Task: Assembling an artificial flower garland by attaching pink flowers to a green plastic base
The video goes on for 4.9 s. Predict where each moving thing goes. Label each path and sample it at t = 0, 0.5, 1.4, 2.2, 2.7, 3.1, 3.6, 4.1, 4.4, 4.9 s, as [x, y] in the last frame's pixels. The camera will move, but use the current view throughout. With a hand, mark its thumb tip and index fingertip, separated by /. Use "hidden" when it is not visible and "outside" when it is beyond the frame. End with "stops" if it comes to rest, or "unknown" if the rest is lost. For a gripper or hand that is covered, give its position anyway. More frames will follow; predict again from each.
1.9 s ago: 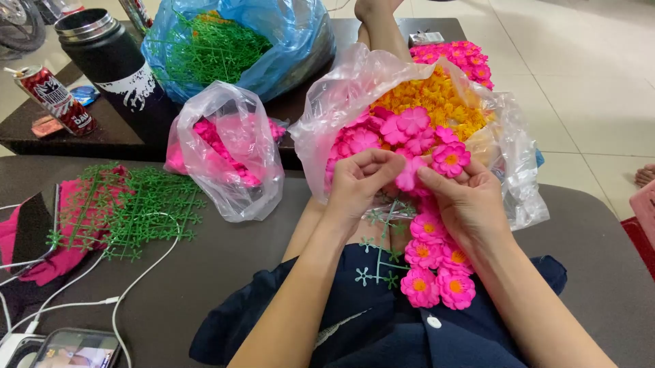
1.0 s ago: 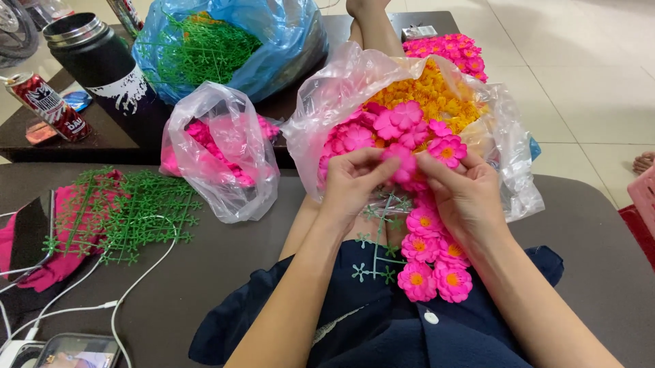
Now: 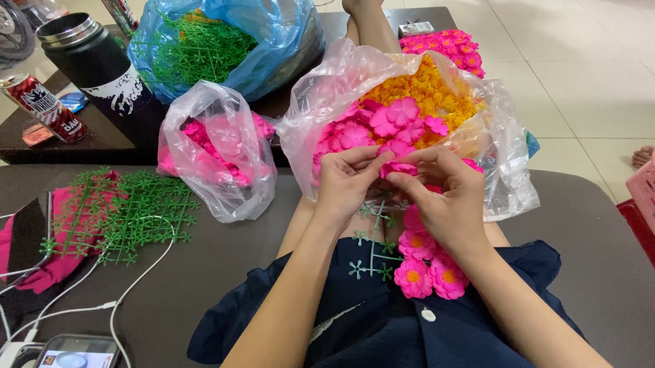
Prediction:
green plastic grid with pink flowers: [417, 235] [417, 235] [417, 235] [417, 235] [417, 235] [417, 235] [417, 235] [422, 222] [425, 222] [409, 194]
pink artificial flower: [398, 168] [400, 166] [406, 165] [414, 160] [413, 160] [413, 162] [437, 144] [455, 142] [458, 138] [413, 154]
left hand: [384, 157]/[382, 149] [387, 157]/[387, 151] [394, 166]/[392, 158] [384, 156]/[392, 153] [391, 166]/[389, 155] [391, 165]/[392, 158] [371, 147]/[373, 139] [396, 199]/[372, 200] [408, 193]/[396, 196] [373, 146]/[371, 152]
right hand: [392, 174]/[405, 159] [388, 171]/[405, 156] [387, 172]/[411, 127] [399, 165]/[414, 143] [401, 166]/[412, 150] [402, 168]/[416, 149] [431, 142]/[439, 137] [457, 139]/[462, 141] [457, 132]/[463, 135] [399, 161]/[419, 144]

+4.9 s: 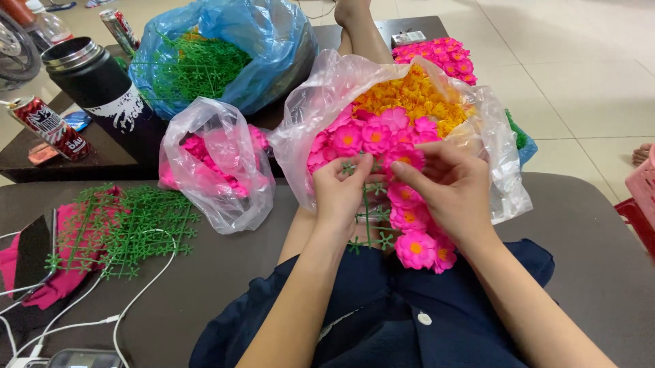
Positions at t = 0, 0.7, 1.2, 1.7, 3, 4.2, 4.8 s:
pink artificial flower: [404, 160] [406, 162] [391, 171] stops
left hand: [367, 153]/[365, 158] [388, 194]/[381, 186] [387, 175]/[387, 165] [390, 173]/[387, 164] [389, 174]/[383, 166] stops
right hand: [390, 167]/[410, 150] [405, 163]/[415, 153] [390, 177]/[399, 158] [389, 181]/[398, 168] [394, 179]/[405, 173] [390, 178]/[396, 171] [390, 173]/[398, 166]

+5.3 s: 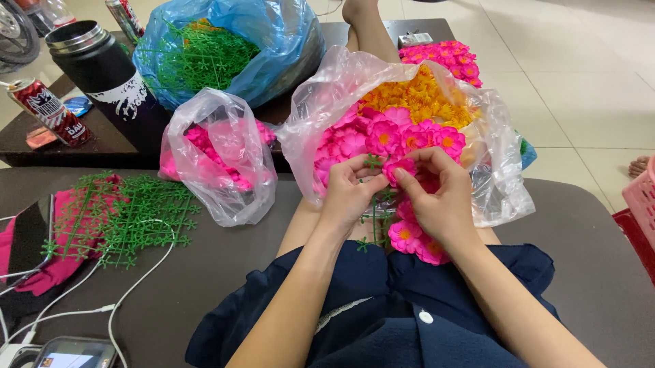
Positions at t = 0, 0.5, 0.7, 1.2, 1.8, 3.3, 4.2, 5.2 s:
pink artificial flower: [398, 171] [399, 172] [399, 172] [398, 170] [401, 170] [399, 168] [411, 167] [410, 171]
left hand: [392, 174]/[388, 163] [394, 178]/[390, 165] [393, 178]/[390, 164] [392, 173]/[389, 164] [391, 175]/[391, 164] [379, 160]/[386, 161] [397, 168]/[391, 165] [397, 170]/[393, 167]
right hand: [395, 171]/[403, 163] [397, 173]/[403, 165] [397, 172]/[402, 165] [395, 173]/[403, 164] [397, 172]/[404, 164] [388, 178]/[395, 166] [402, 165]/[416, 154] [425, 154]/[413, 181]

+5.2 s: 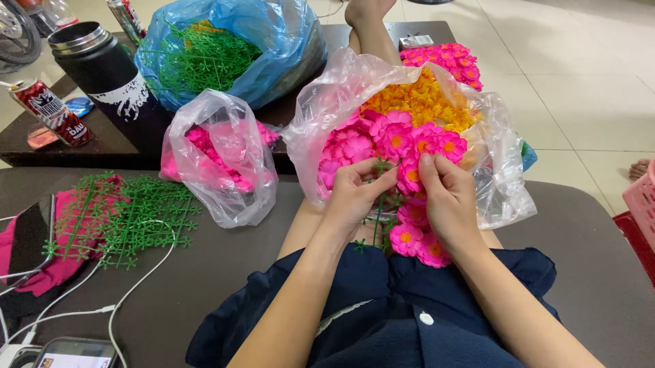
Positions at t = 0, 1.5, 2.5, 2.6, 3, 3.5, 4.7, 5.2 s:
green plastic grid with pink flowers: [408, 203] [444, 235] [425, 243] stops
pink artificial flower: [412, 175] [431, 206] [416, 212] stops
left hand: [399, 172]/[395, 169] [413, 204]/[416, 205] [387, 173]/[385, 175] [386, 172]/[384, 175] [386, 172]/[384, 175] [385, 167]/[373, 158] [391, 172]/[393, 176] [393, 173]/[391, 175]
right hand: [427, 156]/[415, 184] [497, 131]/[493, 131] [425, 89]/[430, 85] [435, 80]/[441, 74] [455, 76]/[455, 81] [416, 159]/[413, 150] [393, 179]/[393, 169] [394, 180]/[396, 172]

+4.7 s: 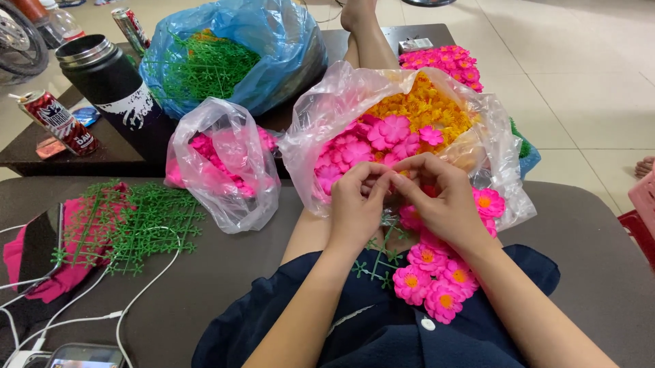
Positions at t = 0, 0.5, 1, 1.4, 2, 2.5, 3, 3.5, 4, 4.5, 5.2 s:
small pink petal piece: [431, 135] [431, 135] [431, 135] [412, 124] [403, 159] [407, 164] [401, 159] [406, 164] [409, 164] [416, 172] [420, 166]
left hand: [392, 174]/[394, 178] [394, 175]/[392, 177] [426, 136]/[418, 122] [413, 131]/[414, 122] [400, 168]/[399, 157] [404, 171]/[399, 161] [393, 166]/[399, 159] [400, 167]/[407, 162] [407, 171]/[414, 165] [412, 174]/[415, 168] [407, 167]/[417, 174]
right hand: [394, 180]/[394, 171] [396, 181]/[397, 173] [434, 161]/[439, 155] [442, 154]/[441, 151] [405, 171]/[410, 162] [412, 172]/[418, 164] [406, 169]/[407, 162] [406, 175]/[414, 171] [415, 163]/[416, 175] [427, 157]/[423, 182] [428, 162]/[427, 170]

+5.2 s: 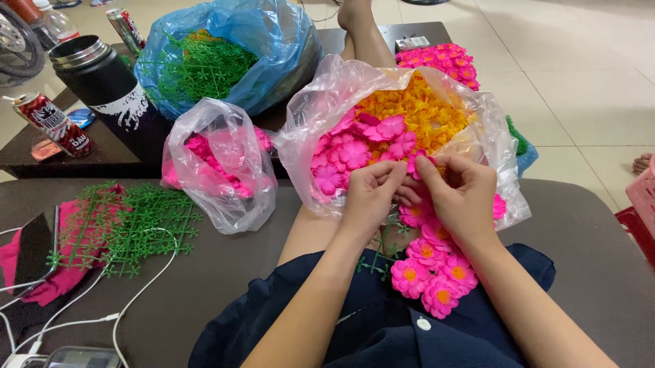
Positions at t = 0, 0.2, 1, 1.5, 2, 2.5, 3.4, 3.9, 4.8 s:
left hand: [403, 164]/[413, 172] [409, 165]/[414, 171] [399, 160]/[406, 169] [414, 166]/[415, 156] [420, 165]/[414, 159] [406, 157]/[404, 163] [407, 161]/[401, 167] [406, 161]/[402, 168] [414, 167]/[409, 172]
right hand: [423, 159]/[423, 167] [421, 160]/[421, 169] [415, 165]/[416, 168] [416, 169]/[418, 170] [416, 170]/[421, 174] [412, 168]/[414, 158] [410, 169]/[411, 164] [409, 169]/[411, 162] [426, 164]/[421, 174]

